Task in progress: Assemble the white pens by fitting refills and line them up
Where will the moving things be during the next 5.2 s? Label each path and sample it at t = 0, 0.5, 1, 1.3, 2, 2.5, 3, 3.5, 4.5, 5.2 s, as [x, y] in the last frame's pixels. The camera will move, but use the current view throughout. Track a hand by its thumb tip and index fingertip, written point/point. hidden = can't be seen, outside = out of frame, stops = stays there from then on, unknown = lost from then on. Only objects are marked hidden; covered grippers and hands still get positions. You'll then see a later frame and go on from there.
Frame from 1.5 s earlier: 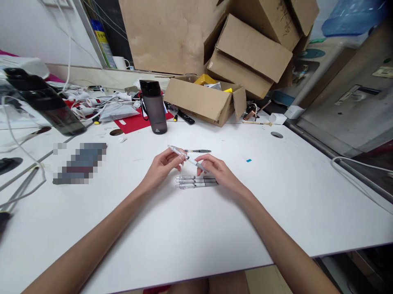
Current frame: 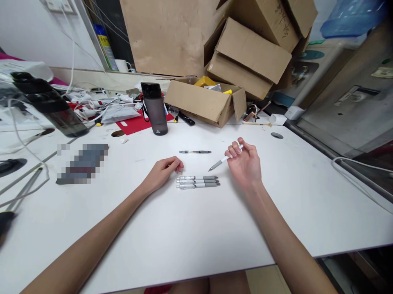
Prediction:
white pen with grey grip: [225, 158] [227, 157] [226, 157] [227, 157] [226, 158] [226, 154] [199, 169] [195, 154] [197, 174] [197, 176]
left hand: [181, 160]/[183, 170] [181, 161]/[184, 171] [181, 161]/[184, 171] [181, 161]/[184, 171] [181, 162]/[184, 171] [180, 160]/[184, 167] [193, 166]/[192, 168] [179, 151]/[175, 160] [183, 172]/[184, 174] [182, 173]/[183, 175]
right hand: [244, 140]/[243, 144] [245, 139]/[243, 145] [243, 140]/[243, 144] [245, 141]/[244, 143] [244, 142]/[244, 144] [229, 146]/[228, 144] [196, 170]/[190, 166] [218, 151]/[214, 152] [210, 170]/[208, 174] [210, 174]/[207, 175]

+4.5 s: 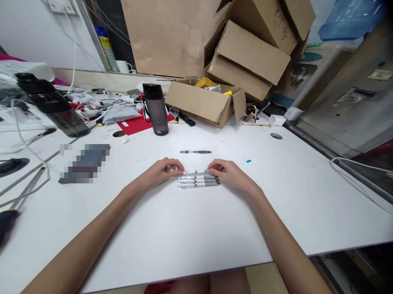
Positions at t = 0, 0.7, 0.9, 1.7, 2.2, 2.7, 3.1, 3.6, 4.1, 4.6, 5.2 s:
clear pen barrel: [188, 152] [188, 152] [188, 152] [188, 151] [190, 150] [189, 158] [188, 161] stops
dark grey pen grip section: [204, 152] [204, 152] [204, 152] [205, 151] [209, 155] [209, 161] [206, 163] [207, 163] stops
left hand: [183, 171]/[185, 174] [183, 172]/[184, 174] [181, 165]/[184, 165] [179, 153]/[181, 150] [180, 154]/[182, 148] [187, 164]/[189, 158] [186, 163]/[188, 161] [188, 164]/[188, 166] [183, 160]/[183, 167] [184, 161]/[183, 171] [184, 160]/[182, 172]
right hand: [211, 170]/[209, 173] [211, 173]/[208, 175] [211, 167]/[208, 167] [211, 163]/[211, 150] [212, 159]/[212, 152] [209, 162]/[203, 164] [205, 166]/[204, 172] [216, 167]/[206, 171] [204, 163]/[202, 166] [203, 164]/[202, 164] [204, 163]/[199, 164]

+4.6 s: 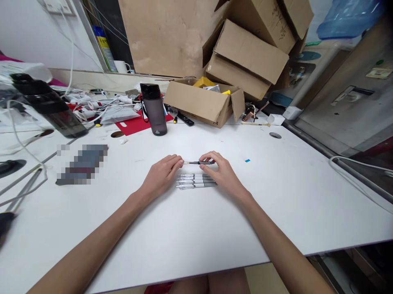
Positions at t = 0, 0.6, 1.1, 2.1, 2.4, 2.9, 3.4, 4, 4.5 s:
dark grey pen grip section: [208, 163] [207, 163] [209, 160] [207, 161] [209, 155] [218, 149] [215, 164] [222, 162] [216, 166]
right hand: [202, 164]/[200, 164] [202, 163]/[197, 164] [203, 162]/[200, 159] [203, 165]/[202, 167] [207, 158]/[203, 153] [216, 150]/[215, 146] [217, 149]/[212, 165] [221, 148]/[221, 162] [214, 154]/[216, 167]

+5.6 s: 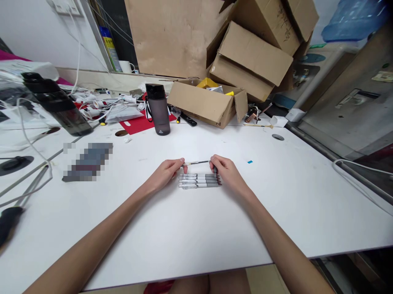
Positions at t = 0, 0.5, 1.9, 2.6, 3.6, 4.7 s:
clear pen barrel: [187, 164] [187, 162] [185, 162] [184, 164] [183, 160] [180, 158]
dark grey pen grip section: [216, 171] [219, 165] [231, 156] [223, 161] [230, 157] [219, 159]
black ink refill: [200, 163] [202, 159] [216, 143] [209, 148] [219, 143] [207, 149]
left hand: [185, 158]/[185, 175] [184, 158]/[184, 173] [180, 158]/[181, 174] [181, 159]/[181, 175] [178, 156]/[179, 173] [175, 155]/[177, 170]
right hand: [212, 157]/[213, 170] [215, 153]/[216, 167] [230, 144]/[227, 154] [221, 149]/[220, 156] [229, 143]/[225, 156] [217, 151]/[218, 153]

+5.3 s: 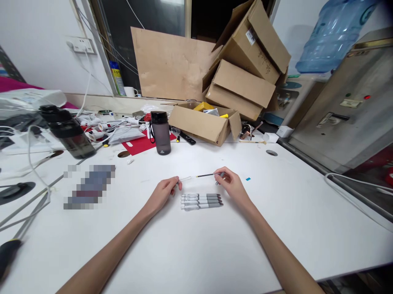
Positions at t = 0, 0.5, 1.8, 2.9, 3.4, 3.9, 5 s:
clear pen barrel: [184, 179] [186, 184] [187, 185] stops
dark grey pen grip section: [218, 181] [211, 187] [211, 180] [208, 186] stops
black ink refill: [204, 176] [197, 182] [196, 183] hidden hidden hidden hidden
left hand: [179, 176]/[181, 192] [184, 179]/[184, 194] [185, 181]/[186, 195] [187, 184]/[189, 191] [188, 185]/[190, 190] [188, 185]/[193, 189] [190, 187]/[195, 187]
right hand: [215, 175]/[215, 177] [211, 178]/[208, 184] [207, 181]/[206, 181] [206, 185]/[202, 186] [206, 182]/[202, 185] [205, 184]/[202, 184] [207, 181]/[202, 187]

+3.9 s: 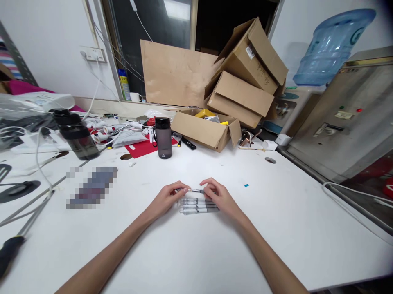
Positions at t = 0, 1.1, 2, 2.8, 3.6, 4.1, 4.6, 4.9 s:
clear pen barrel: [189, 189] [188, 190] [195, 197] [231, 179] [232, 178] [231, 175] [196, 196] [192, 184]
dark grey pen grip section: [207, 192] [206, 191] [179, 216] [218, 190] [218, 189] [225, 185] [208, 201] [210, 186]
left hand: [188, 189]/[192, 193] [190, 191]/[194, 191] [196, 198]/[188, 207] [183, 188]/[181, 197] [184, 189]/[182, 199] [182, 186]/[183, 193] [195, 194]/[195, 196] [186, 183]/[185, 186]
right hand: [204, 188]/[201, 188] [206, 185]/[201, 191] [202, 187]/[199, 189] [238, 170]/[241, 174] [238, 170]/[241, 172] [233, 173]/[234, 171] [197, 200]/[193, 196] [208, 184]/[206, 184]

